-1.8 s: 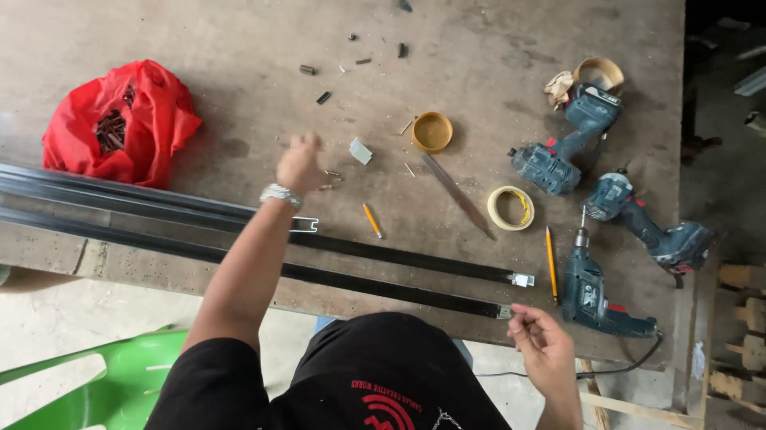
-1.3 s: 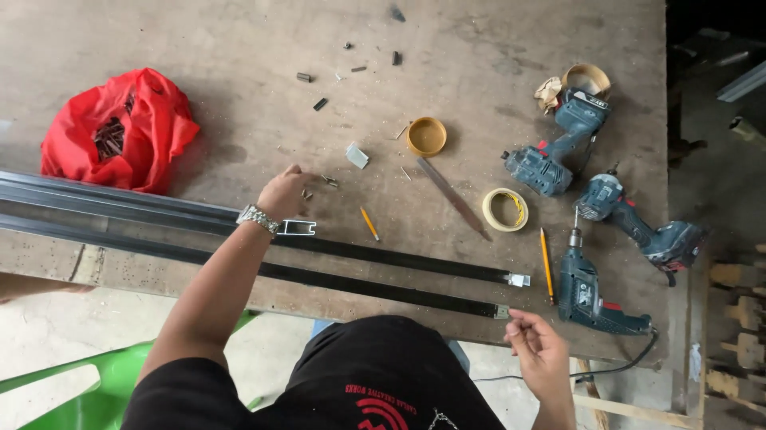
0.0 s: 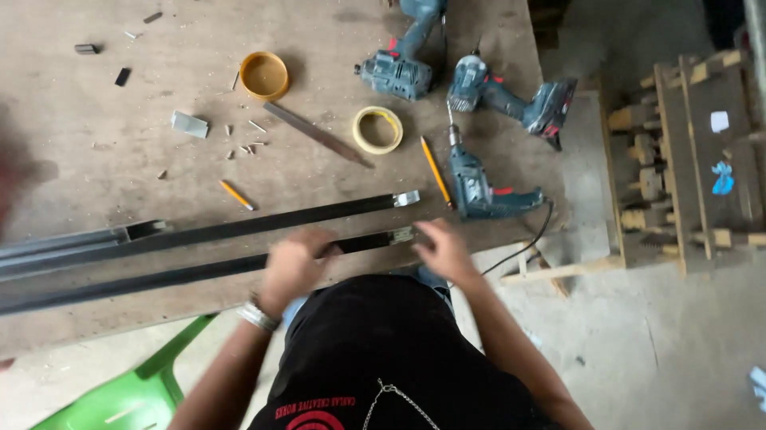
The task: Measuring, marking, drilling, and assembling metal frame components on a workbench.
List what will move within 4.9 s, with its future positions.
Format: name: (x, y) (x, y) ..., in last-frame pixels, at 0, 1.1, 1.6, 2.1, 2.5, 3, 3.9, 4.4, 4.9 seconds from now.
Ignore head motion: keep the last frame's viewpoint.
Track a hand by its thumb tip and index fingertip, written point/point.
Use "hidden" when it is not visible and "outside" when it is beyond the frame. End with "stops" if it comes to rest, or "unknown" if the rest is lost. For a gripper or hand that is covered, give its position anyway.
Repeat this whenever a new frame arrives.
long yellow pencil: (436, 171) (436, 171) (436, 171) (436, 171) (436, 171) (436, 171) (451, 190) (521, 237) (496, 256)
small silver angle bracket: (195, 127) (195, 127) (194, 127) (295, 239) (355, 227) (267, 230) (318, 213) (386, 248) (428, 285)
left hand: (334, 249)/(335, 233) (294, 140)/(293, 138) (178, 138)/(163, 103) (290, 233)/(292, 230) (355, 234)/(343, 218) (278, 233)/(261, 211) (321, 220)/(321, 208) (387, 250)/(388, 244) (425, 291)/(423, 273)
right hand: (415, 247)/(414, 227) (428, 177)/(426, 172) unknown

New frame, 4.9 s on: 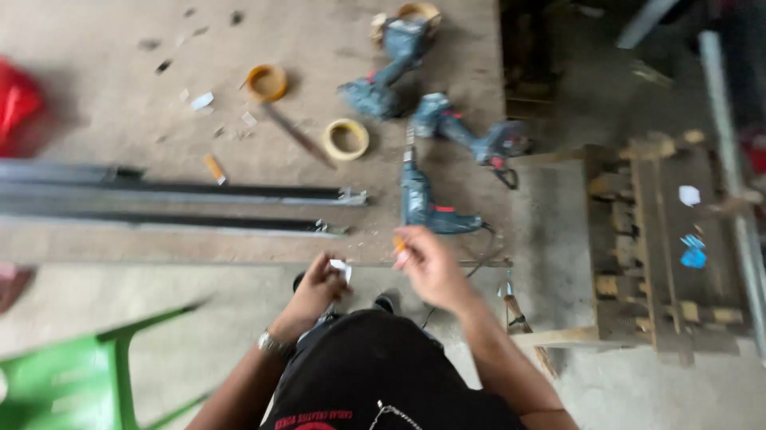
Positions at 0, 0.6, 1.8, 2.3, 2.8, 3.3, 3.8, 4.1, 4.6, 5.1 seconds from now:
long yellow pencil: (401, 246) hidden outside (218, 377) (326, 224) (253, 126) (304, 160) (274, 163) (248, 140) (241, 144)
orange and blue utility knife: hidden outside outside outside outside (381, 248) (307, 137) (262, 135) (236, 106) (225, 109)
small silver angle bracket: (340, 268) hidden hidden hidden hidden hidden (283, 134) stops
left hand: (342, 278)/(344, 262) (390, 349)/(395, 344) outside (248, 385)/(259, 362) (316, 241)/(315, 237) (291, 118)/(288, 117) (303, 155)/(309, 148) (278, 153)/(284, 153) (242, 139)/(247, 132) (239, 132)/(244, 129)
right hand: (406, 252)/(401, 235) (444, 378)/(442, 375) outside unknown

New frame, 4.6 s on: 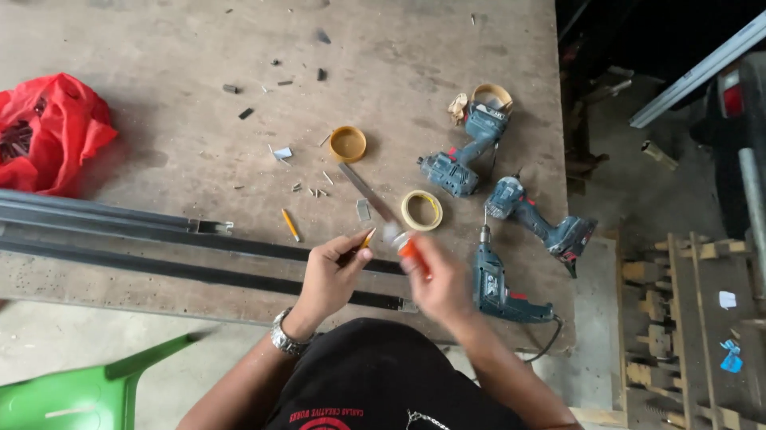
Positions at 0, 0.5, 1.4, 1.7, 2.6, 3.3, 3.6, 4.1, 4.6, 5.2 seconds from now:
long yellow pencil: (363, 244) (359, 249) (363, 262) (364, 254) (367, 242) (365, 243) (372, 253) (363, 251) stops
orange and blue utility knife: (412, 252) (403, 256) (447, 223) (408, 269) (419, 249) (408, 258) (424, 223) (407, 263) (407, 263) (406, 257)
left hand: (370, 252)/(369, 240) (371, 247)/(371, 241) (369, 267)/(370, 252) (371, 258)/(374, 245) (365, 248)/(372, 238) (363, 243)/(376, 238) (377, 258)/(378, 259) (372, 255)/(370, 256) (373, 255)/(365, 259) (375, 251)/(367, 253)
right hand: (406, 258)/(412, 235) (390, 263)/(396, 238) (430, 236)/(436, 218) (391, 276)/(391, 247) (411, 255)/(410, 233) (394, 269)/(392, 238) (420, 237)/(422, 214) (389, 271)/(389, 242) (389, 273)/(387, 243) (391, 269)/(391, 233)

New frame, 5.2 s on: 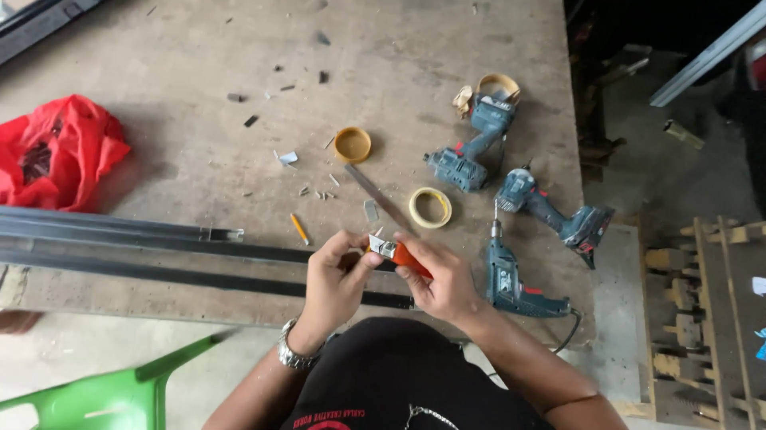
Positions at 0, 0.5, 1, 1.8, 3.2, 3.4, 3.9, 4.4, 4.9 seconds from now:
long yellow pencil: (366, 248) (371, 241) (370, 249) (370, 245) (361, 250) (340, 242) (305, 229) (506, 353) (438, 304)
orange and blue utility knife: (407, 259) (413, 249) (411, 257) (407, 247) (413, 243) (418, 200) (329, 212) (314, 217) (314, 217)
small silver angle bracket: (371, 210) (371, 210) (371, 210) (371, 210) (371, 210) (371, 210) (371, 210) (388, 249) (407, 289)
left hand: (380, 252)/(373, 254) (374, 251)/(376, 255) (367, 250)/(375, 249) (370, 254)/(379, 242) (373, 252)/(364, 252) (342, 251)/(345, 235) (313, 237)/(300, 231) (371, 206)/(381, 198) (400, 286)/(402, 278)
right hand: (396, 269)/(395, 233) (406, 255)/(411, 232) (403, 262)/(401, 228) (407, 242)/(405, 225) (405, 242)/(409, 216) (410, 210)/(418, 190) (340, 237)/(335, 225) (485, 355)/(488, 353) (430, 309)/(432, 308)

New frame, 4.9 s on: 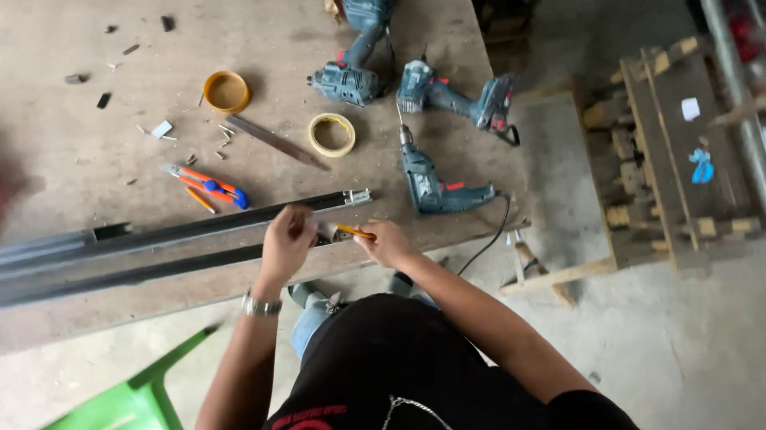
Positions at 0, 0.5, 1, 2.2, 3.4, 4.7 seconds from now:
long yellow pencil: (356, 232) hidden hidden (363, 176) stops
small silver angle bracket: (321, 227) (301, 231) hidden hidden hidden (386, 171)
flat metal file: (278, 142) (278, 142) (275, 133) (391, 205) (464, 152) (293, 158)
long black aluminum profile: (174, 266) (174, 266) (177, 259) (188, 265) (191, 267) (134, 253)
left hand: (312, 226)/(312, 217) (309, 252)/(309, 230) (319, 231)/(320, 219) (298, 231)/(291, 216) (297, 230)/(294, 224) (280, 209)/(312, 201)
right hand: (355, 238)/(359, 237) (314, 161)/(322, 157) (297, 149)/(303, 129) (435, 194)/(448, 199) (480, 164)/(492, 169) (388, 188)/(389, 157)

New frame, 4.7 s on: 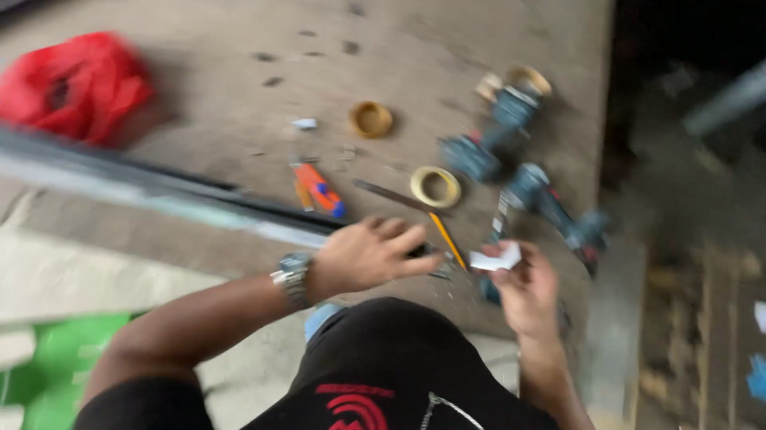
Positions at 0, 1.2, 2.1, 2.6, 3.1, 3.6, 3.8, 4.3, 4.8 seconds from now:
long yellow pencil: (448, 239) (448, 239) (448, 239) (448, 239) (448, 239) (448, 239) (448, 239) (442, 238) (507, 320)
small silver angle bracket: (496, 257) (456, 269) (456, 276) (460, 273) (459, 277) (454, 278) (450, 274) hidden hidden
long black aluminum profile: (215, 210) (312, 228) (319, 234) (322, 234) (319, 234) (321, 235) (305, 231) (325, 222) (316, 178)
left hand: (404, 250)/(438, 259) (436, 258)/(448, 264) (432, 257)/(447, 268) (441, 261)/(451, 271) (439, 263)/(446, 274) (437, 263)/(447, 274) (417, 274)/(433, 274) (410, 261)/(443, 251) (421, 235)/(471, 217)
right hand: (491, 272)/(501, 246) (448, 290)/(459, 262) (445, 300)/(465, 255) (450, 292)/(459, 264) (448, 295)/(459, 268) (449, 299)/(460, 265) (478, 265)/(476, 252) (448, 253)/(452, 247) (481, 315)/(514, 320)

